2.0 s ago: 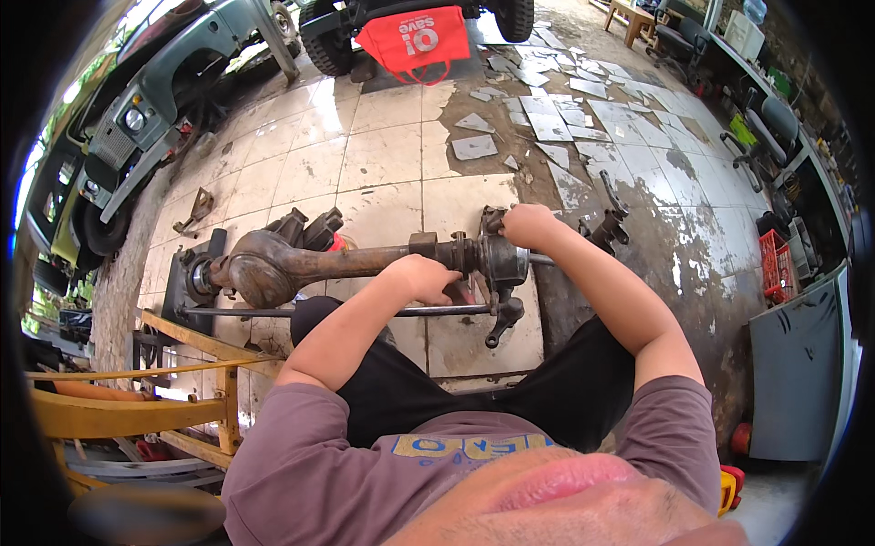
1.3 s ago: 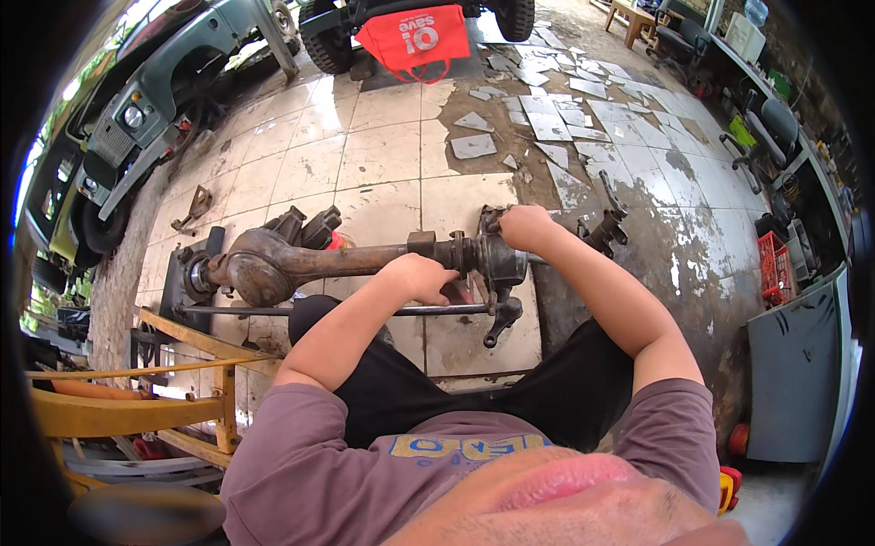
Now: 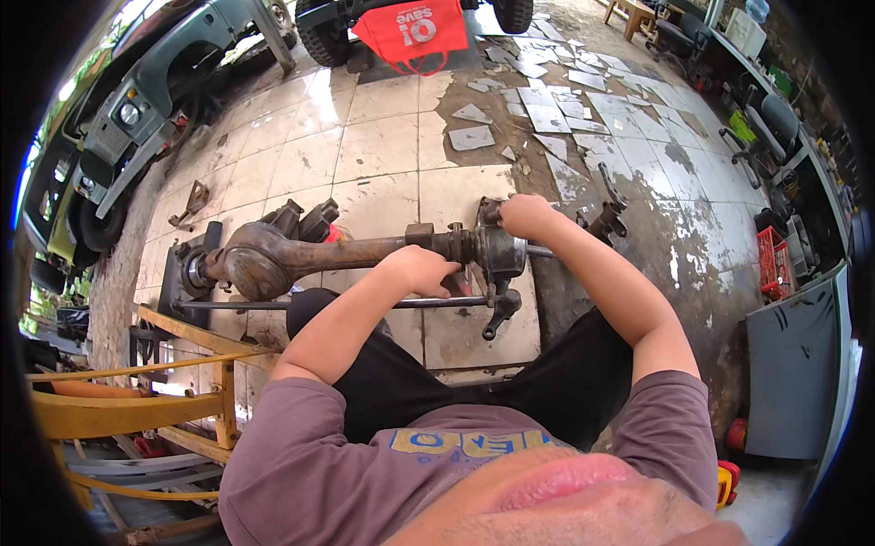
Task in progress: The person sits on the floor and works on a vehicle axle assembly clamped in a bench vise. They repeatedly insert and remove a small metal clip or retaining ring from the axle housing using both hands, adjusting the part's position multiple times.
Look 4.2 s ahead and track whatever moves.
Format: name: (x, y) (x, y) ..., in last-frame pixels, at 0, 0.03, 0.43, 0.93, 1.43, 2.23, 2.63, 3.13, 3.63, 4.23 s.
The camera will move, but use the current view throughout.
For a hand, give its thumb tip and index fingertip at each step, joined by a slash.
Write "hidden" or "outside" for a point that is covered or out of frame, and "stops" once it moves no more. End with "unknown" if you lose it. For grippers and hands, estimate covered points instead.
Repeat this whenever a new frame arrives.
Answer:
dark folded piece of sandpaper: (498, 214) (498, 217) (497, 214) (495, 218) (494, 218) (497, 212) (499, 215) (524, 201) (490, 222) (489, 206)
left hand: (442, 299)/(450, 267) (442, 300)/(451, 268) (443, 301)/(453, 267) (441, 300)/(451, 269) (441, 299)/(450, 267) (443, 298)/(452, 268) (443, 299)/(452, 268) (443, 292)/(452, 263) (484, 237)/(479, 220) (480, 209)/(470, 199)
right hand: (503, 224)/(511, 224) (503, 225)/(511, 225) (500, 223)/(511, 223) (501, 227)/(510, 227) (497, 223)/(509, 222) (499, 222)/(511, 223) (499, 224)/(512, 224) (524, 204)/(534, 206) (490, 238)/(485, 226) (491, 199)/(488, 183)

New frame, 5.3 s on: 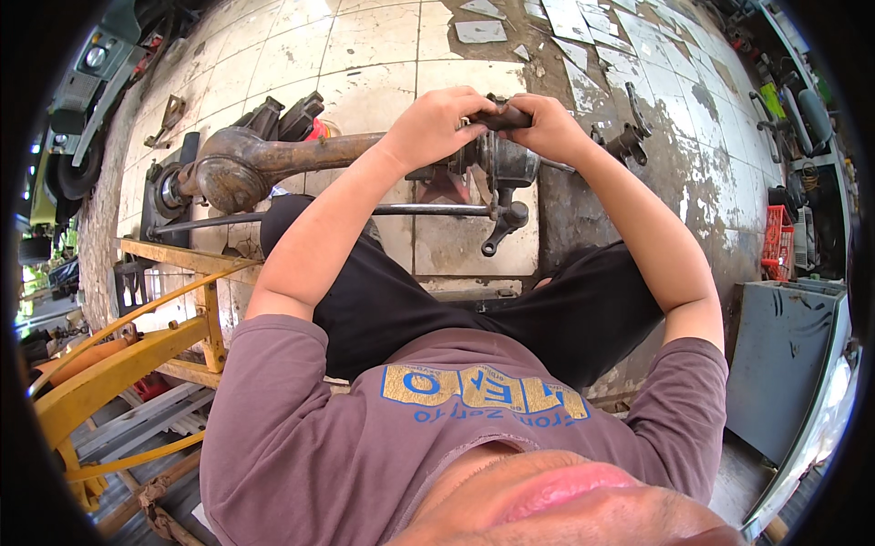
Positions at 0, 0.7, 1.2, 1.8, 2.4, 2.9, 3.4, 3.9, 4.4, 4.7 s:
left hand: (484, 128)/(491, 113) (436, 198)/(444, 162) (437, 199)/(435, 166) (442, 205)/(444, 169) stops
right hand: (505, 136)/(508, 121) (532, 120)/(512, 108) (524, 128)/(514, 115) (525, 127)/(516, 123) (528, 129)/(509, 120) (529, 122)/(510, 113) (528, 124)/(511, 117) (532, 131)/(509, 123) (526, 116)/(506, 108) (524, 122)/(512, 118)

